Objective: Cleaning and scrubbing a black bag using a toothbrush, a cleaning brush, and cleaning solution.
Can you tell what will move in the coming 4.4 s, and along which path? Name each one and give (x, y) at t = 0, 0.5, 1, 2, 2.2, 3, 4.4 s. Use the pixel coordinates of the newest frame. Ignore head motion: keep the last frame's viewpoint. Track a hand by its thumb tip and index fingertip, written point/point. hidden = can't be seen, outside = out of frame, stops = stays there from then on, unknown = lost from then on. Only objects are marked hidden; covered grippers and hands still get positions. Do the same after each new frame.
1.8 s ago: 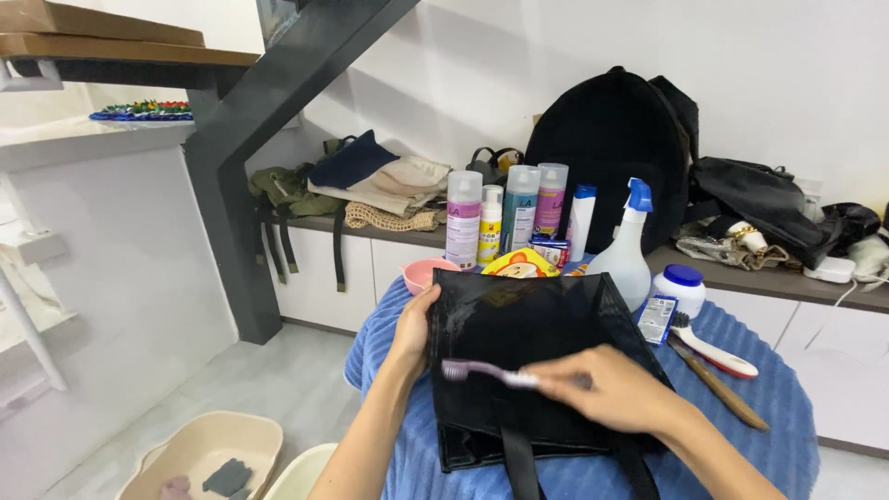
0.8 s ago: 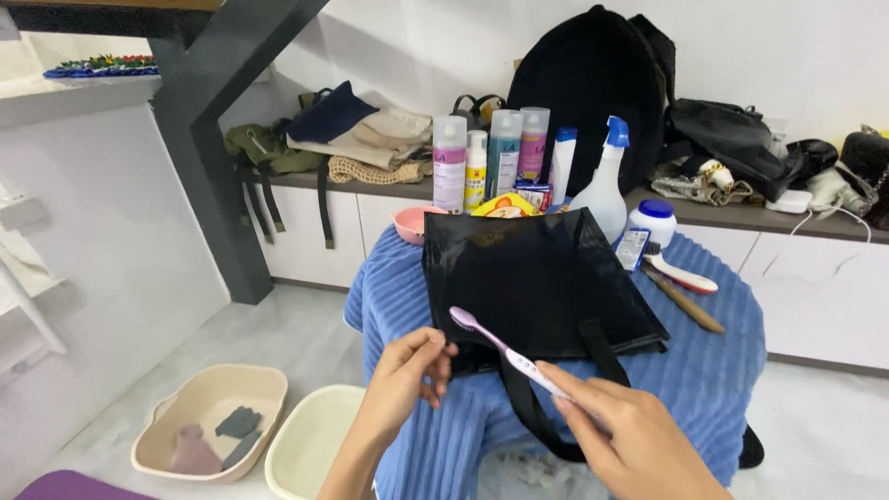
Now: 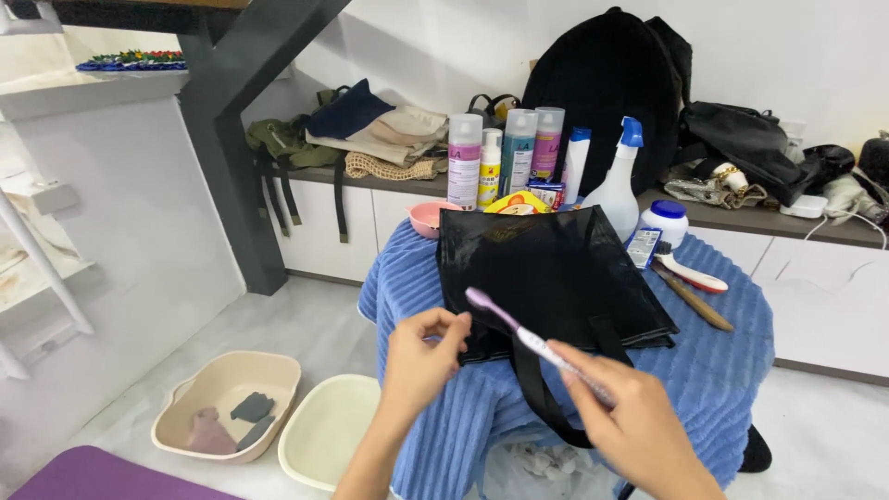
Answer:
purple and white toothbrush: (533, 342) (538, 295) (533, 311) (512, 346) (497, 368) (537, 366) (523, 346)
black tote bag: (545, 282) (532, 277) (528, 273) (543, 279) stops
left hand: (468, 314)/(466, 340) (473, 330)/(472, 336) (480, 339)/(477, 341) (466, 316)/(477, 338) (457, 327)/(475, 339) (454, 342)/(451, 372) (448, 340)/(428, 376)
right hand: (565, 378)/(547, 343) (569, 313)/(554, 295) (567, 320)/(544, 311) (542, 384)/(528, 354) (520, 421)/(510, 376) (560, 417)/(553, 380) (554, 363)/(530, 348)

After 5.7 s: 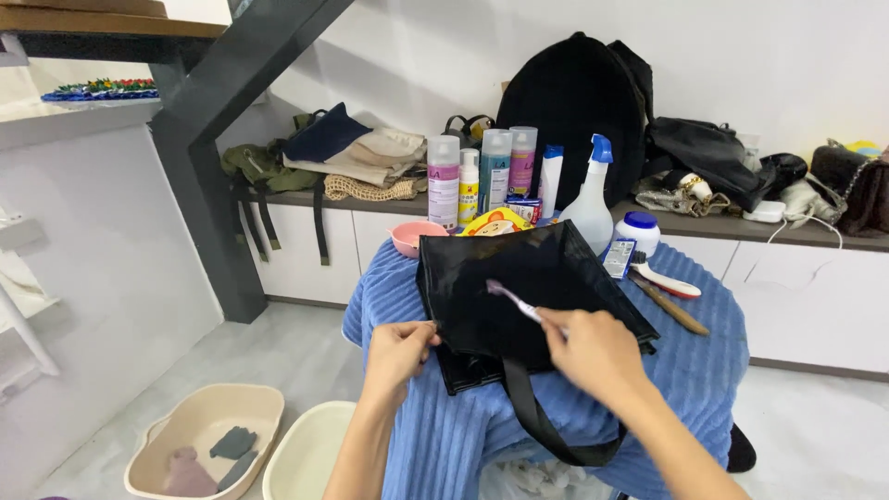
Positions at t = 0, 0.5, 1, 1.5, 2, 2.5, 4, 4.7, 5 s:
purple and white toothbrush: (528, 308) (543, 296) (521, 307) (538, 292) (486, 307) (499, 312) (485, 285) (528, 253) (523, 265)
left hand: (430, 330)/(440, 336) (430, 327)/(435, 347) (431, 279)/(435, 289) (431, 286)/(431, 291) (425, 284)/(431, 291) (428, 288)/(419, 312) (424, 290)/(427, 294) stops
right hand: (549, 331)/(536, 320) (564, 316)/(552, 303) (542, 326)/(543, 342) (553, 313)/(540, 307) (516, 336)/(490, 313) (523, 337)/(504, 320) (507, 311)/(492, 294) (534, 274)/(534, 267) (527, 283)/(528, 279)

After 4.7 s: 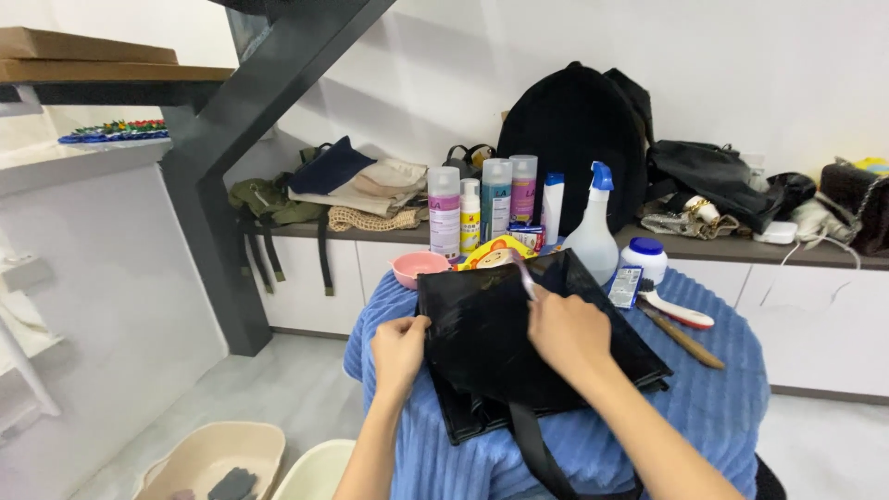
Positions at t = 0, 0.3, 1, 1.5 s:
purple and white toothbrush: (529, 285) (525, 296) (471, 326) (623, 273)
right hand: (536, 307)/(535, 298) (529, 315)/(531, 311) (492, 352)/(481, 334) (637, 290)/(633, 296)

